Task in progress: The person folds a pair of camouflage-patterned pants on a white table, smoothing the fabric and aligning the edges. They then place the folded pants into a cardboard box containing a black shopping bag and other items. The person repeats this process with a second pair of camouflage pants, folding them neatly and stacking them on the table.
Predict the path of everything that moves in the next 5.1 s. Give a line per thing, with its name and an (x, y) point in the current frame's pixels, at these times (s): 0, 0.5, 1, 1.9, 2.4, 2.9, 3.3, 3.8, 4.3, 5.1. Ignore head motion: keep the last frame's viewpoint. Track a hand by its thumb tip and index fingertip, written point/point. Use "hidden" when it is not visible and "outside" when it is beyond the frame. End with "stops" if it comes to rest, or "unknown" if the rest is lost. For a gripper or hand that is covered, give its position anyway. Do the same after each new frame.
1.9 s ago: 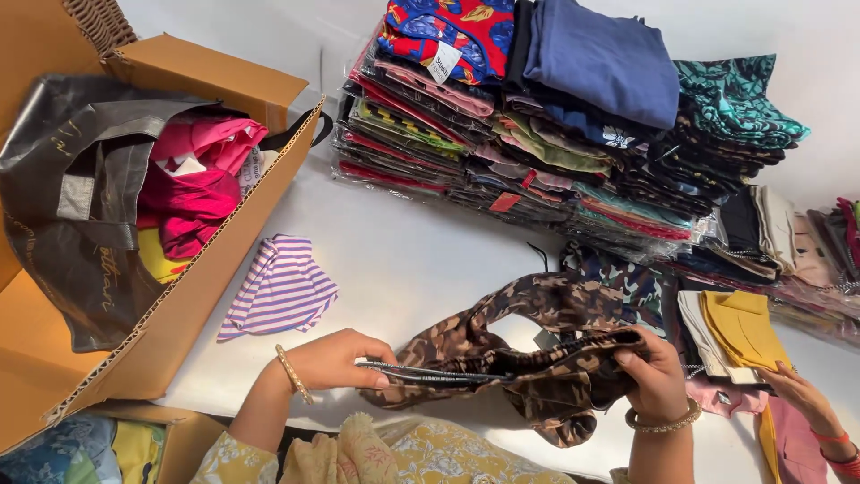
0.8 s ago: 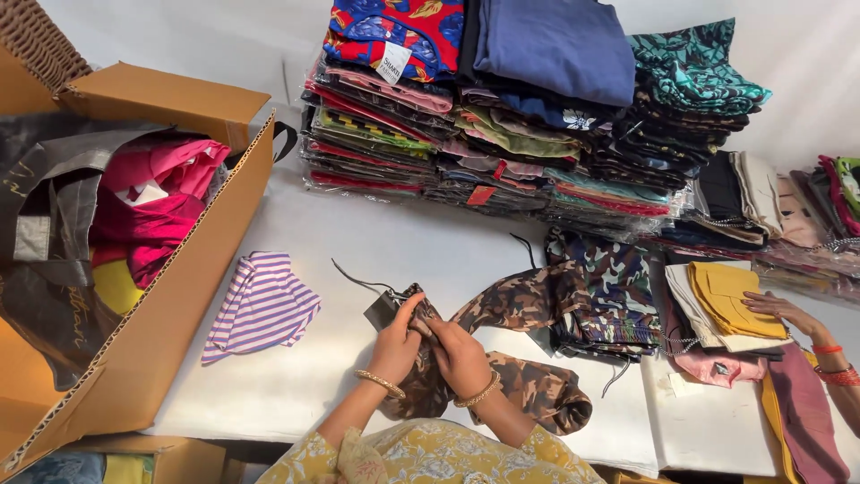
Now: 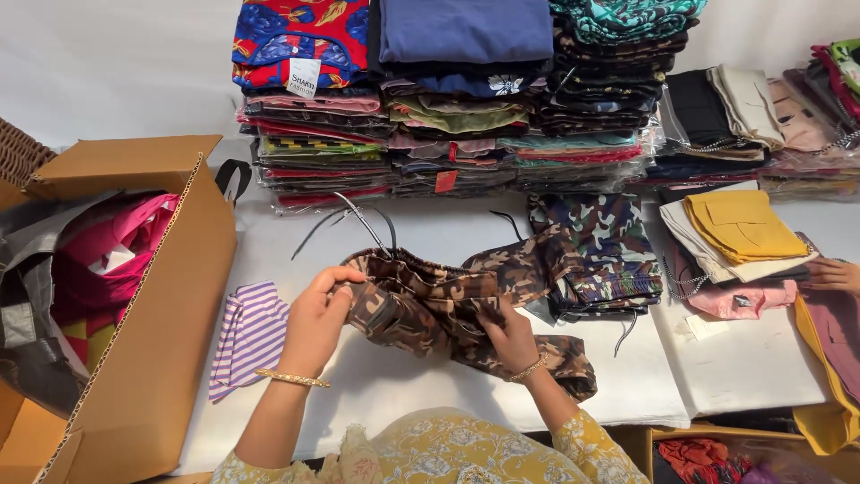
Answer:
brown camouflage pants: (464, 309) (487, 318) (470, 302) (349, 246) (249, 289) (371, 251) (447, 274) (458, 305) (443, 315) (445, 307)
left hand: (349, 291)/(359, 279) (411, 329)/(418, 292) (373, 289)/(388, 271) (127, 221)/(108, 176) unknown
right hand: (484, 316)/(487, 299) (455, 346)/(435, 328) (474, 350)/(467, 318) (480, 309)/(476, 302) (510, 286)/(512, 281) (670, 245)/(674, 239) (703, 286)/(709, 282) (698, 285)/(700, 278) (671, 296)/(673, 284) (672, 305)/(672, 297)

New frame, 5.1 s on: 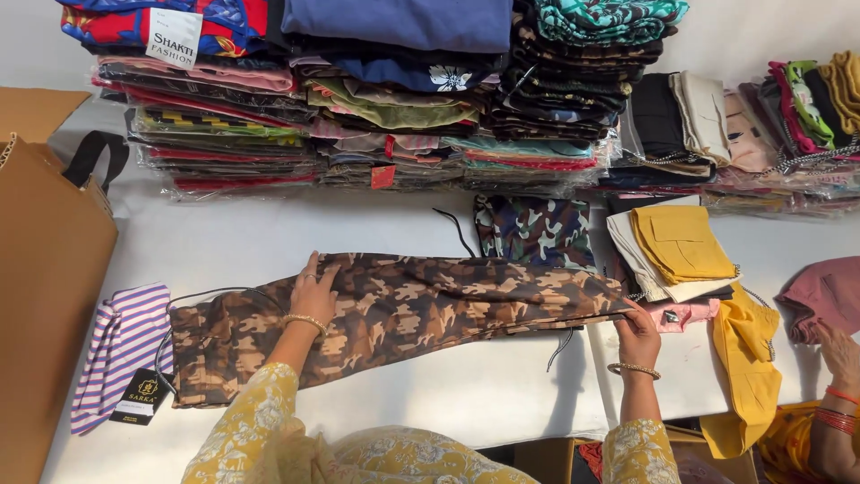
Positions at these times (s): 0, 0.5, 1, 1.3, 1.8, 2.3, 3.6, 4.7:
brown camouflage pants: (390, 309) (397, 307) (398, 308) (386, 324) (325, 330) (327, 327) (336, 328) (399, 278)
left hand: (330, 295)/(334, 268) (227, 400)/(184, 394) (202, 372)/(182, 365) (199, 382)/(175, 375) (289, 357)/(279, 339) (316, 365)/(311, 338) (272, 349)/(251, 342) (329, 382)/(329, 352)
right hand: (616, 315)/(618, 307) (612, 291)/(617, 281) (636, 290)/(638, 282) (613, 316)/(613, 306) (366, 398)/(352, 389) (444, 314)/(458, 307) (386, 334)/(387, 329) (428, 326)/(421, 316)

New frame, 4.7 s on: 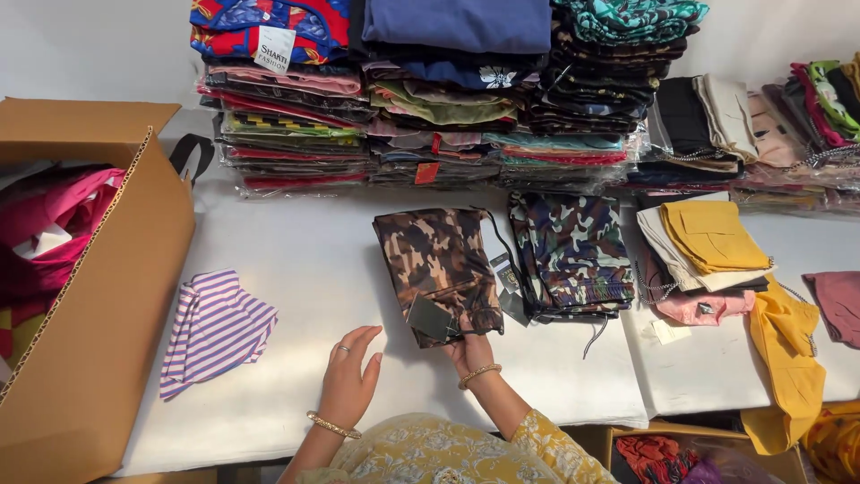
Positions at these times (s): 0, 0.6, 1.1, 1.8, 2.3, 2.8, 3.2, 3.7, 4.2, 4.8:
brown camouflage pants: (438, 272) (463, 291) (638, 241) (576, 244) (587, 239) stops
left hand: (379, 357)/(379, 330) (395, 396)/(392, 353) (396, 425)/(391, 358) (393, 420)/(387, 357) (395, 419)/(388, 358) (401, 418)/(392, 356) (400, 419)/(392, 355) (419, 375)/(411, 338) (487, 326)/(490, 318) (460, 335)/(461, 326)
right hand: (467, 316)/(459, 307) (490, 316)/(480, 310) (649, 252)/(643, 242) (595, 285)/(593, 283) (610, 293)/(621, 284) (529, 257)/(529, 248) (511, 259)/(514, 246) (536, 284)/(534, 275) (567, 323)/(577, 322) (589, 314)/(594, 315)

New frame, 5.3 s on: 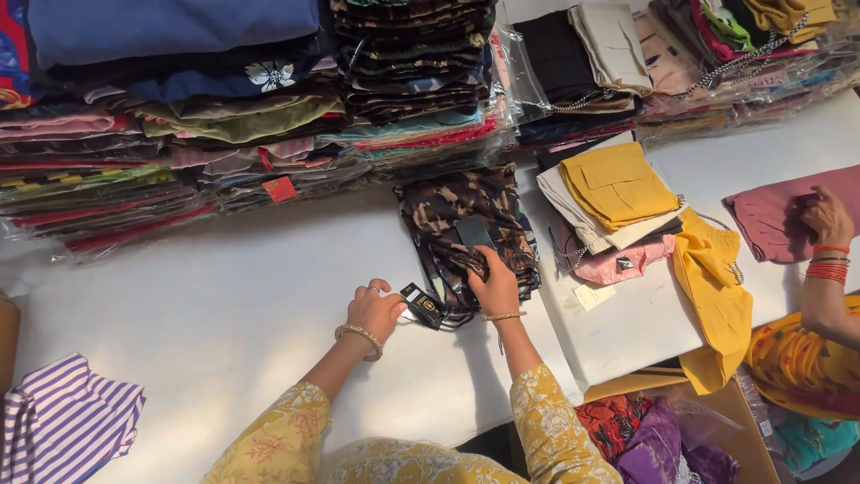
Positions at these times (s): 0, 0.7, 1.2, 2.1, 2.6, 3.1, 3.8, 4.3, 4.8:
brown camouflage pants: (468, 226) (467, 219) (470, 212) (490, 243) stops
left hand: (403, 304)/(401, 302) (399, 267)/(409, 264) (463, 275)/(461, 266) (339, 372)/(340, 359) unknown
right hand: (469, 272)/(478, 246) (475, 283)/(483, 251) (490, 268)/(507, 238) (465, 316)/(482, 270) (471, 315)/(484, 285) (347, 452)/(328, 431) (359, 422)/(338, 403) (349, 425)/(330, 405) (344, 440)/(327, 416)

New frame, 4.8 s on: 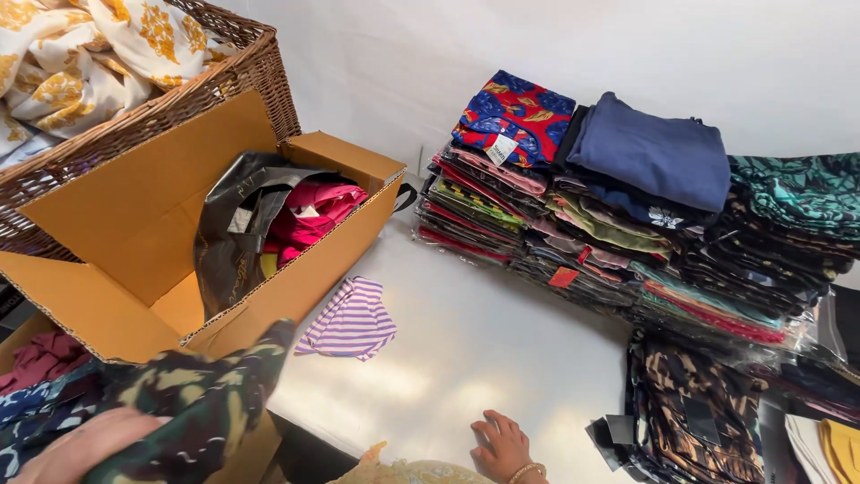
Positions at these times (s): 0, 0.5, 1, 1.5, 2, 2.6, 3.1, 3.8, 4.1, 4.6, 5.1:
green and yellow camouflage pants: (298, 402) (516, 336) (495, 349) (487, 333) (482, 332) (512, 398) (483, 394) (504, 375) (506, 358) (499, 349) (501, 301)
right hand: (479, 453)/(476, 426) (560, 385)/(541, 370) (522, 406)/(550, 400) (441, 405)/(440, 378) (502, 407)/(508, 376) (642, 420)/(628, 402) (545, 433)/(551, 414) (587, 368)/(604, 362) (491, 379)/(494, 360) (488, 401)/(493, 381) (539, 388)/(541, 382)

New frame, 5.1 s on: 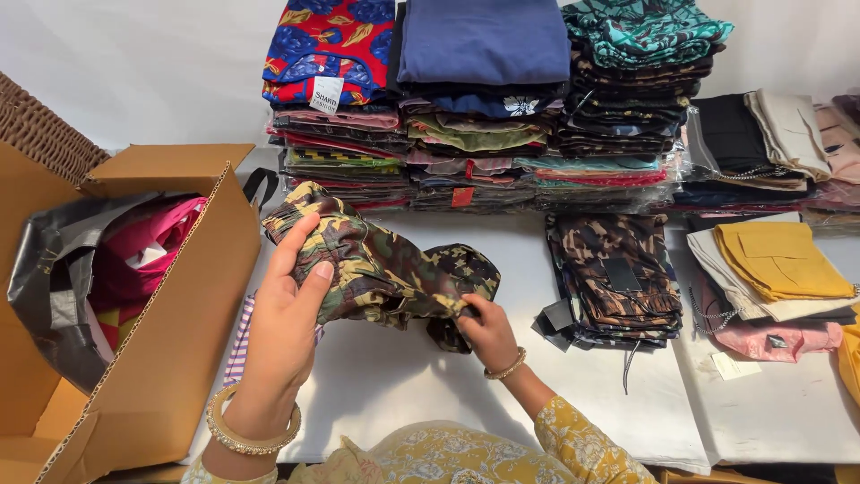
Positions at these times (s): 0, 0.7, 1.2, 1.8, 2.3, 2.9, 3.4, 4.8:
green and yellow camouflage pants: (383, 269) (295, 259) (451, 192) (451, 324) (459, 323) (441, 325) (429, 317) (430, 319)
left hand: (333, 268)/(322, 218) (190, 273)/(179, 192) (215, 186)/(218, 143) (317, 347)/(325, 326) (306, 348)/(315, 321) (304, 336)/(310, 310) (305, 334)/(312, 310) (382, 355)/(373, 324)
right hand: (467, 321)/(466, 316) (490, 303)/(489, 294) (724, 228)/(734, 222) (610, 333)/(614, 319) (632, 339)/(623, 335) (424, 278)/(429, 274) (432, 252)/(435, 252) (609, 300)/(600, 278)

